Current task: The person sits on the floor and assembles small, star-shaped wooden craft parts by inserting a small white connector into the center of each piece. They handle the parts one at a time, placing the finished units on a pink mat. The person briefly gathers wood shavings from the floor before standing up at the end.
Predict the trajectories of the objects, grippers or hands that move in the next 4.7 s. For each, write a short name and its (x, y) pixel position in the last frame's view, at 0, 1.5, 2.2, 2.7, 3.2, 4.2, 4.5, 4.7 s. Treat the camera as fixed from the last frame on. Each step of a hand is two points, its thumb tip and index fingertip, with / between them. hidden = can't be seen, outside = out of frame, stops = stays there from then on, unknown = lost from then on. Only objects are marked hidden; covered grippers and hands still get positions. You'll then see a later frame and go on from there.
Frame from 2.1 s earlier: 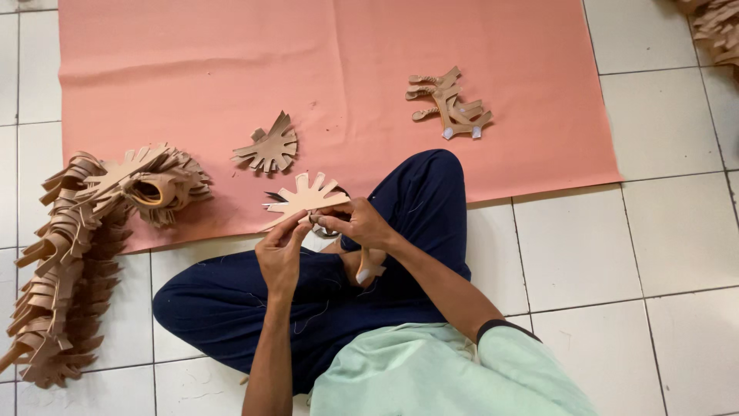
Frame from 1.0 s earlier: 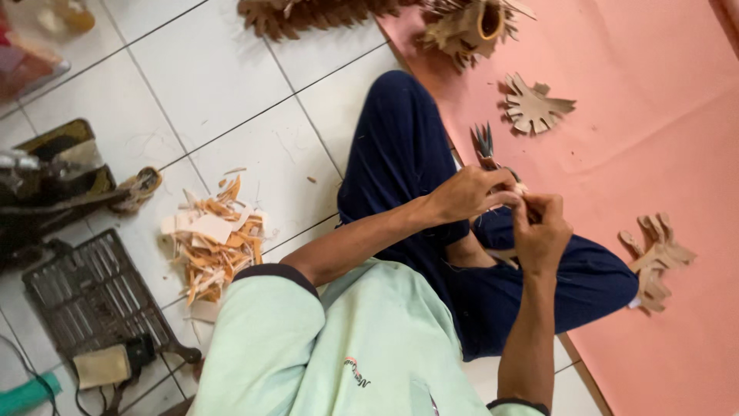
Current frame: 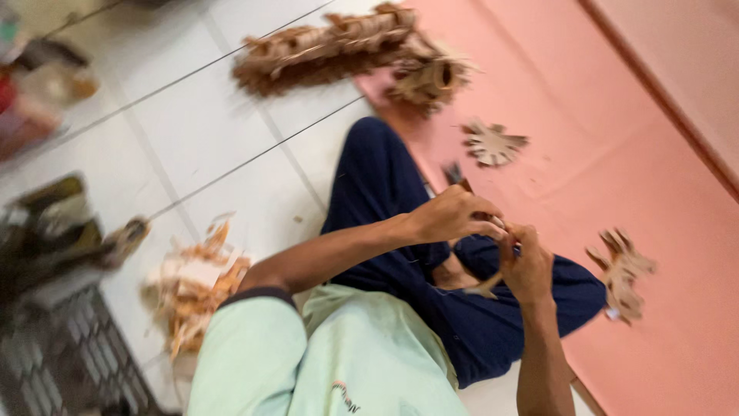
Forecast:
tan fan-shaped cutout with strap: (499, 225) (509, 207) (506, 205) (507, 218) (502, 218) (501, 211) (501, 218) (502, 218)
short stack of nested tan cutouts: (427, 76) (427, 76) (441, 106) (444, 113) stops
left hand: (500, 234)/(503, 215) (518, 229)/(530, 214) (443, 158)/(450, 129) (499, 219)/(506, 206) (489, 217)/(498, 207) (493, 219)/(495, 213) (492, 216)/(490, 211) (490, 214)/(487, 208)
right hand: (505, 231)/(514, 232) (515, 237)/(528, 228) (520, 227)/(528, 226) (505, 233)/(517, 226) (499, 229)/(509, 221) (495, 228)/(504, 214) (496, 227)/(509, 214) (504, 226)/(517, 215)

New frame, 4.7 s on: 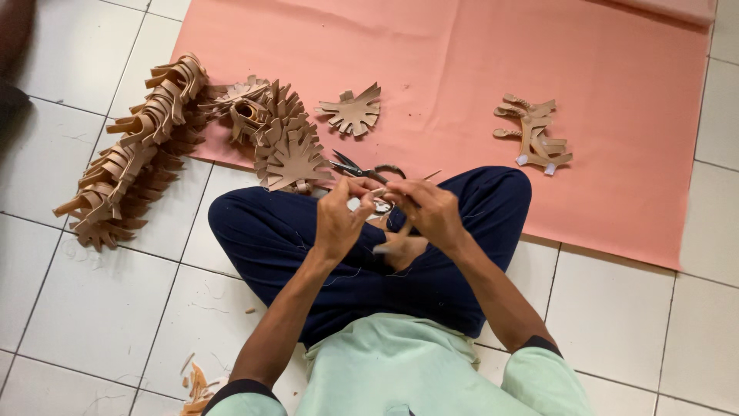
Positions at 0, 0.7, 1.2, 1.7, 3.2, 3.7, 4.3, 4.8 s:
tan fan-shaped cutout with strap: (383, 191) (371, 167) (381, 167) (382, 164) (380, 180) (434, 94) (434, 109) (434, 109)
left hand: (372, 195)/(366, 192) (392, 227)/(397, 197) (385, 224)/(389, 207) (402, 221)/(404, 207) (373, 203)/(380, 196) (362, 178)/(366, 173) (367, 189)/(369, 185) (366, 190)/(368, 185)
right hand: (390, 197)/(391, 181) (400, 174)/(395, 172) (398, 173)/(393, 171) (409, 155)/(405, 154) (390, 200)/(387, 187) (439, 115)/(440, 103) (522, 139)/(544, 127) (525, 143)/(544, 136)

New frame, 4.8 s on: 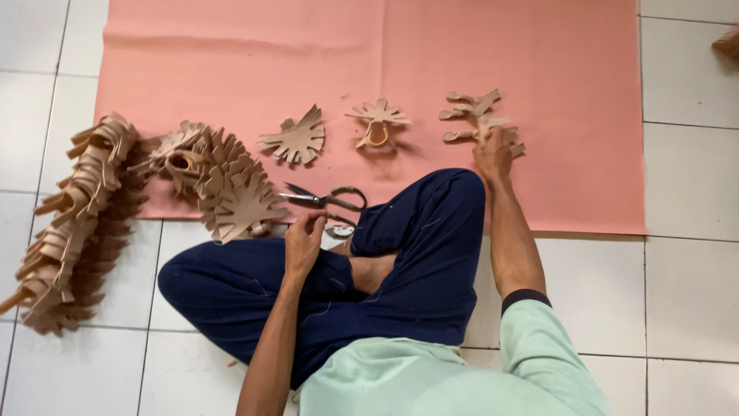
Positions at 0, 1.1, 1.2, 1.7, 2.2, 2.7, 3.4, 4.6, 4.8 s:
tan fan-shaped cutout: (297, 139) (297, 139) (297, 139) (297, 139) (297, 139) (297, 139) (301, 136) (313, 175) (320, 187)
tan forked strap with white tab: (485, 121) (323, 194) (316, 193) (353, 250) (333, 234) (351, 262) (372, 236) (378, 259) (385, 259)
left hand: (322, 218)/(323, 211) (293, 200)/(289, 191) (300, 203)/(299, 193) (314, 221)/(312, 207) (311, 219)/(309, 215) (322, 226)/(318, 214) (288, 129)/(287, 104) (312, 217)/(305, 197) (319, 226)/(313, 206)
right hand: (474, 137)/(489, 128) (333, 206)/(343, 196) (324, 213)/(332, 189) (328, 219)/(316, 207) (320, 235)/(320, 211) (330, 231)/(328, 223) (352, 190)/(347, 189) (338, 218)/(330, 212) (332, 226)/(328, 218)

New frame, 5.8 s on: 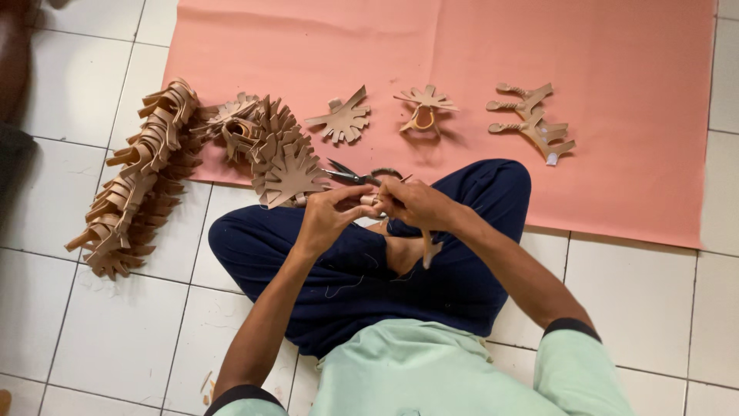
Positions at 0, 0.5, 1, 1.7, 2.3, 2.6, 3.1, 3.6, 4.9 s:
tan fan-shaped cutout: (381, 191) (375, 179) (375, 184) (367, 181) (380, 197) (379, 198) (380, 197) (381, 188) (382, 187)
tan forked strap with white tab: (425, 237) (396, 231) (420, 235) (389, 243) (388, 260) (383, 254) (398, 261) (394, 248) (393, 257)
left hand: (370, 209)/(368, 188) (364, 198)/(363, 179) (376, 214)/(373, 195) (367, 207)/(363, 191) (364, 216)/(364, 209) (364, 208)/(359, 202) (367, 212)/(360, 202) (370, 203)/(368, 193) (368, 194)/(361, 194)
right hand: (379, 206)/(384, 200) (381, 199)/(383, 177) (387, 208)/(384, 191) (381, 206)/(385, 191) (376, 221)/(371, 207) (374, 214)/(374, 194) (379, 220)/(377, 194) (372, 208)/(373, 196) (374, 207)/(373, 193)

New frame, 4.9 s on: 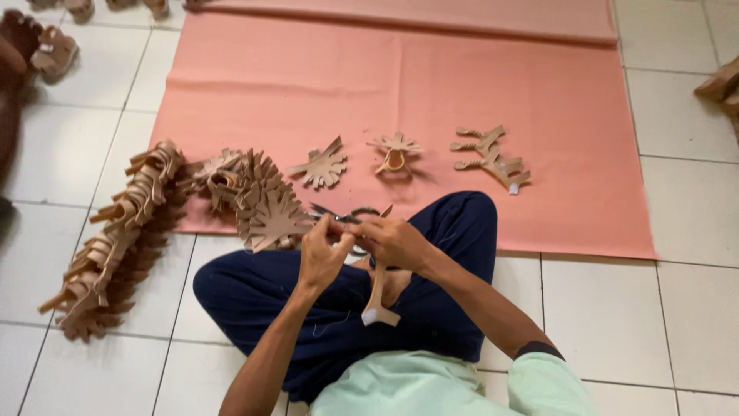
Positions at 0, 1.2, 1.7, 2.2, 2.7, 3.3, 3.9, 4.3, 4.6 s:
tan fan-shaped cutout: (360, 223) (368, 209) (364, 210) (355, 213) (367, 210) (361, 209) (361, 216) (344, 241) (343, 239)
tan forked strap with white tab: (376, 289) (362, 269) (363, 268) (359, 263) (361, 266) (374, 275) (377, 276) (394, 277) (384, 281)
left hand: (348, 230)/(342, 232) (353, 225)/(346, 220) (349, 220)/(343, 217) (348, 227)/(341, 224) (348, 224)/(344, 223) (349, 226)/(344, 223) (331, 222)/(322, 220) (341, 213)/(337, 216) (328, 205)/(329, 214)
right hand: (355, 242)/(353, 228) (357, 228)/(358, 213) (355, 228)/(357, 210) (351, 234)/(350, 213) (356, 234)/(357, 218) (357, 234)/(359, 219) (352, 236)/(356, 220) (357, 234)/(348, 226) (357, 237)/(351, 230)

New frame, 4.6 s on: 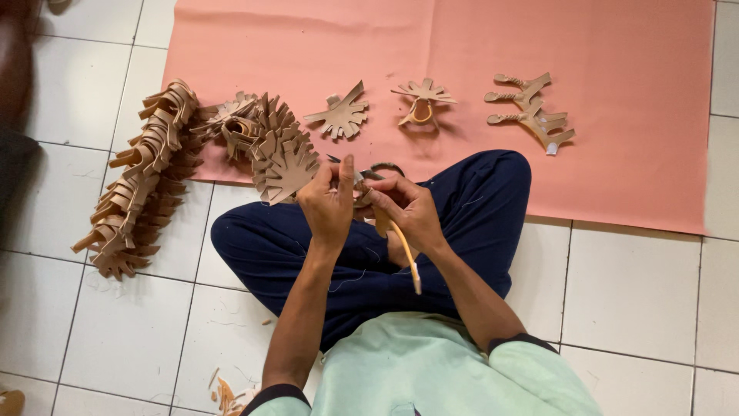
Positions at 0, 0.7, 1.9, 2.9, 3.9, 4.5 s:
tan fan-shaped cutout with strap: (423, 97) (423, 97) (423, 97) (423, 97) (423, 97) (406, 109)
tan fan-shaped cutout: (361, 196) (360, 154) (367, 158) (377, 179) (416, 88) (417, 96)
tan forked strap with white tab: (403, 243) (378, 236) (372, 197) (386, 215) (419, 106) (414, 117)
short stack of nested tan cutouts: (263, 144) (263, 144) (263, 144) (263, 144) (263, 144) (228, 102)
left hand: (346, 159)/(347, 169) (382, 208)/(380, 197) (368, 197)/(367, 183) (370, 205)/(376, 200) (349, 189)/(344, 181) (267, 139)/(269, 102)
right hand: (376, 195)/(370, 188) (387, 175)/(379, 164) (403, 177)/(390, 170) (390, 198)/(386, 187) (422, 102)/(424, 97) (401, 126)/(407, 115)

